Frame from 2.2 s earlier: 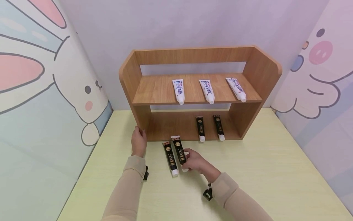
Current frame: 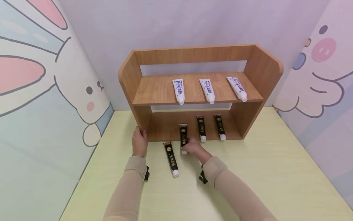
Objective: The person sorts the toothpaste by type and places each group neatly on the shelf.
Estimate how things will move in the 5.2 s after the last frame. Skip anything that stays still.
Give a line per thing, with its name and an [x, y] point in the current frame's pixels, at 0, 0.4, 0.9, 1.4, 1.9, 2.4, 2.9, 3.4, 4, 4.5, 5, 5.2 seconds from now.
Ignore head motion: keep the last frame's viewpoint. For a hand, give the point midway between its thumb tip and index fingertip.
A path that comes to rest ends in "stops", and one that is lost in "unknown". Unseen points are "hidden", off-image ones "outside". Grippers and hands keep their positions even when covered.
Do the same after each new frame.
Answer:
black toothpaste tube: [184, 138] [184, 135] [184, 131] stops
right hand: [184, 145] [184, 141] [185, 138] [185, 137] [184, 136] [185, 136] [182, 142] [179, 150] [174, 161] [173, 167] stops

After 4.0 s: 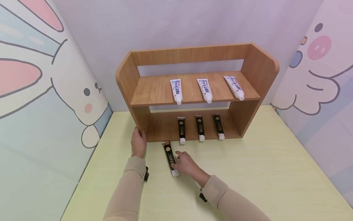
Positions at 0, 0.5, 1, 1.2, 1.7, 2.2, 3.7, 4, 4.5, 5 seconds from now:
black toothpaste tube: [170, 158] [171, 158] [171, 158] [171, 158] [171, 158] [169, 158] [169, 145] [167, 143] [167, 139] [167, 135]
right hand: [173, 161] [172, 167] [173, 168] [173, 168] [173, 167] [172, 167] [169, 153] [168, 150] [167, 146] [167, 141]

